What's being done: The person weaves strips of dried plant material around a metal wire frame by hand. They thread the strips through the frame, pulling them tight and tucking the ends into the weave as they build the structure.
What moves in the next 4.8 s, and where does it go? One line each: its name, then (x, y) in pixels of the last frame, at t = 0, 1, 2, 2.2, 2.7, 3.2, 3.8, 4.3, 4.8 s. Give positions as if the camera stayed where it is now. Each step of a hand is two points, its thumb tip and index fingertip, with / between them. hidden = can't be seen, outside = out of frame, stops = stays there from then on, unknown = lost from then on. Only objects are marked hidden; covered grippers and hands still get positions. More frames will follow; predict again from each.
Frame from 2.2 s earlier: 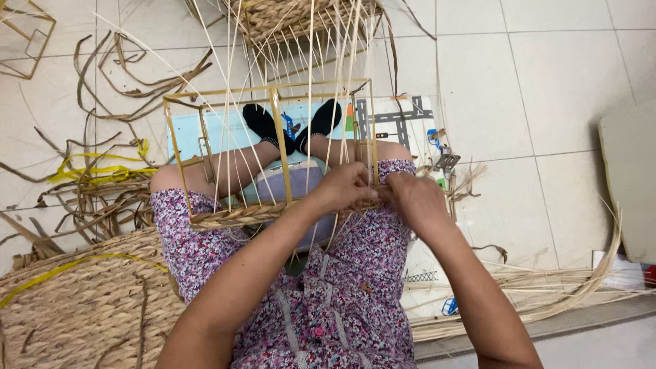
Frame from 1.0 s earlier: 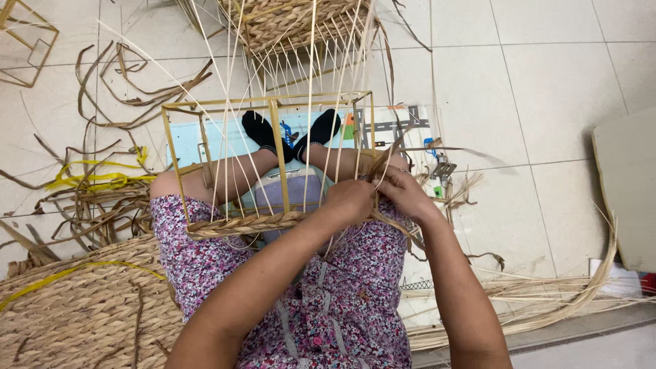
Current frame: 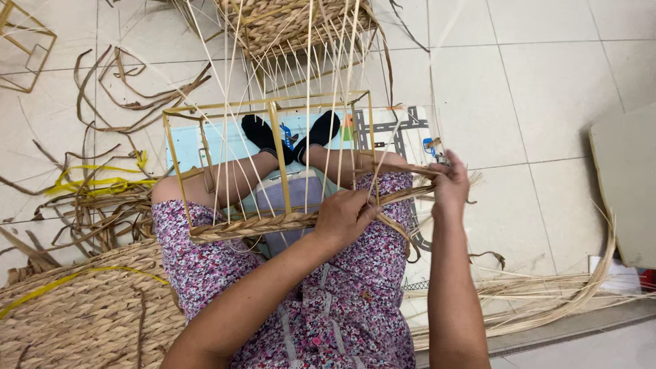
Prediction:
left hand: (378, 208)/(367, 208) (373, 184)/(365, 184) (363, 189)/(358, 185) (366, 180)/(355, 168) (355, 204)/(349, 194) (346, 260)/(356, 249) (344, 202)/(348, 195) (366, 205)/(364, 202) (294, 152)/(273, 119)
right hand: (430, 178)/(435, 154) (381, 215)/(378, 210) (376, 186)/(375, 188) (376, 180)/(372, 197) (348, 208)/(341, 201) (371, 200)/(367, 193) (382, 189)/(371, 191) (377, 176)/(367, 181) (362, 194)/(360, 194)

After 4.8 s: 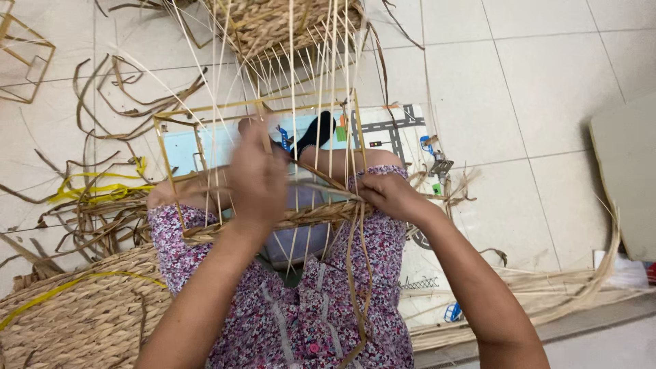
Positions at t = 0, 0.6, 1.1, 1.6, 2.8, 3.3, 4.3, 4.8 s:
gold wire basket frame with partial weave: (266, 169) (265, 171) (266, 166) (266, 168) (392, 208) (396, 289) (330, 319) (337, 307)
bundle of dried strips with yellow strap: (102, 212) (102, 212) (102, 212) (102, 212) (102, 212) (102, 212) (147, 232) (119, 248)
left hand: (285, 155)/(264, 122) (350, 217)/(355, 208) (338, 200)/(341, 191) (337, 209)/(341, 212) (205, 162)/(201, 157) (146, 182)/(100, 214) (234, 196)/(166, 214) (183, 230)/(135, 244)
right hand: (358, 195)/(356, 195) (359, 189)/(355, 188) (351, 201)/(350, 195) (350, 193)/(350, 189) (476, 254)/(474, 252) (449, 241)/(447, 239) (365, 213)/(368, 213) (347, 207)/(352, 207)

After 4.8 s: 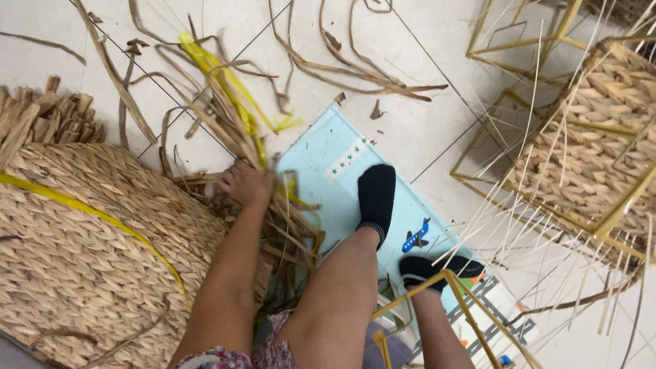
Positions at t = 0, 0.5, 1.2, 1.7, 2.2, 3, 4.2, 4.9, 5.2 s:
gold wire basket frame with partial weave: (451, 330) (457, 306) (460, 213) (443, 189) (362, 164) (362, 164) (377, 158) (383, 163) (385, 163)
bundle of dried strips with yellow strap: (246, 159) (225, 99) (244, 177) (233, 190) (199, 199) stops
long dried plant strip: hidden hidden hidden hidden hidden (358, 185) (326, 213) (296, 211) (335, 219)
left hand: (274, 172)/(233, 160) (194, 48)/(180, 20) (250, 210)/(238, 185) (224, 241)/(216, 227) (230, 192)/(230, 192) (217, 209)/(217, 193) (418, 222)/(417, 216) (400, 215)/(400, 211) (367, 196)/(374, 169)
right hand: (433, 242)/(434, 245) (416, 232)/(420, 236) (523, 282)/(526, 277) (511, 252)/(509, 254) (513, 233)/(523, 229) (492, 187)/(483, 192) (431, 217)/(428, 215) (416, 223)/(422, 216) (410, 219)/(414, 221)

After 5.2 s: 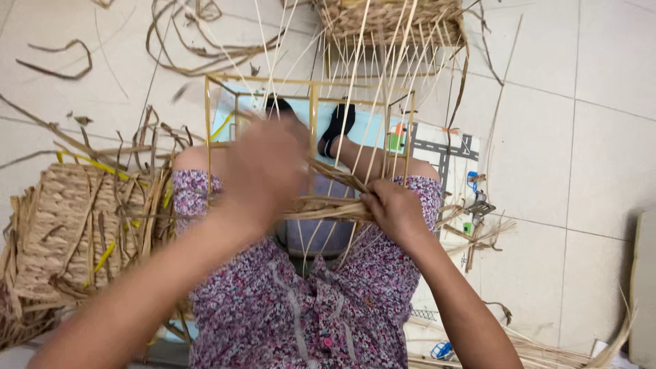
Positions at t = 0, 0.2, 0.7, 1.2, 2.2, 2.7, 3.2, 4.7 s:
long dried plant strip: (287, 213) (246, 217) (254, 189) (304, 162) (270, 202) (297, 203) hidden hidden
left hand: (307, 185)/(307, 155) (350, 207)/(351, 207) (348, 205)/(363, 191) (300, 161)/(287, 128) (334, 214)/(340, 202) (307, 192)/(310, 186) (325, 217)/(327, 212) (327, 217)/(332, 207)
right hand: (362, 195)/(367, 196) (374, 194)/(376, 195) (362, 197)/(367, 189) (358, 200)/(361, 197) (364, 188)/(364, 190) (346, 204)/(348, 196) (356, 197)/(360, 194) (347, 190)/(343, 184)

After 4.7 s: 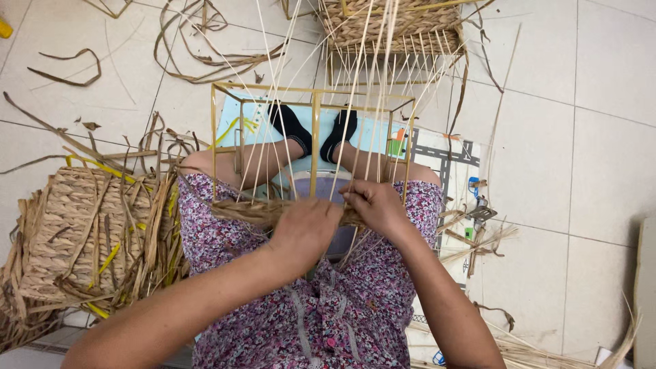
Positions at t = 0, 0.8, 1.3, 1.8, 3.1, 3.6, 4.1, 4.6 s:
wide dried plant strip: hidden hidden hidden hidden hidden (170, 220) (211, 234) (232, 216)
left hand: (327, 223)/(332, 213) (260, 241)/(263, 211) (315, 234)/(323, 224) (310, 197)/(322, 203) (159, 218)/(157, 217) (156, 209)/(157, 209) (204, 238)/(204, 237) (241, 233)/(243, 229)
right hand: (347, 196)/(343, 190) (334, 212)/(335, 205) (337, 208)/(341, 207) (333, 202)/(335, 198) (354, 189)/(357, 178) (294, 220)/(292, 210) (276, 241)/(272, 232) (283, 243)/(273, 231)

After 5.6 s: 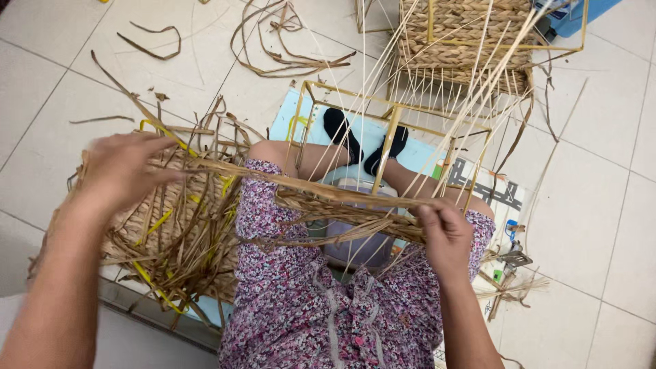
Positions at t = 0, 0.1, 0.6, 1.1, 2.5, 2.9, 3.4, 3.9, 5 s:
wide dried plant strip: (302, 186) (306, 191) (290, 192) (289, 195) (289, 201) (289, 201) (314, 210) (303, 208) (313, 202)
left hand: (204, 178)/(201, 157) (281, 201)/(279, 162) (371, 215)/(371, 212) (381, 220)/(378, 212) (356, 221)/(362, 216) (366, 188)/(368, 176) (326, 217)/(320, 212) (334, 243)/(335, 233) (285, 196)/(293, 192)
right hand: (421, 209)/(416, 204) (396, 214)/(392, 209) (392, 218)/(393, 212) (391, 213)/(389, 209) (372, 207)/(374, 204) (370, 207)/(370, 204) (376, 205)/(374, 197) (373, 205)/(372, 201) (354, 217)/(358, 211)

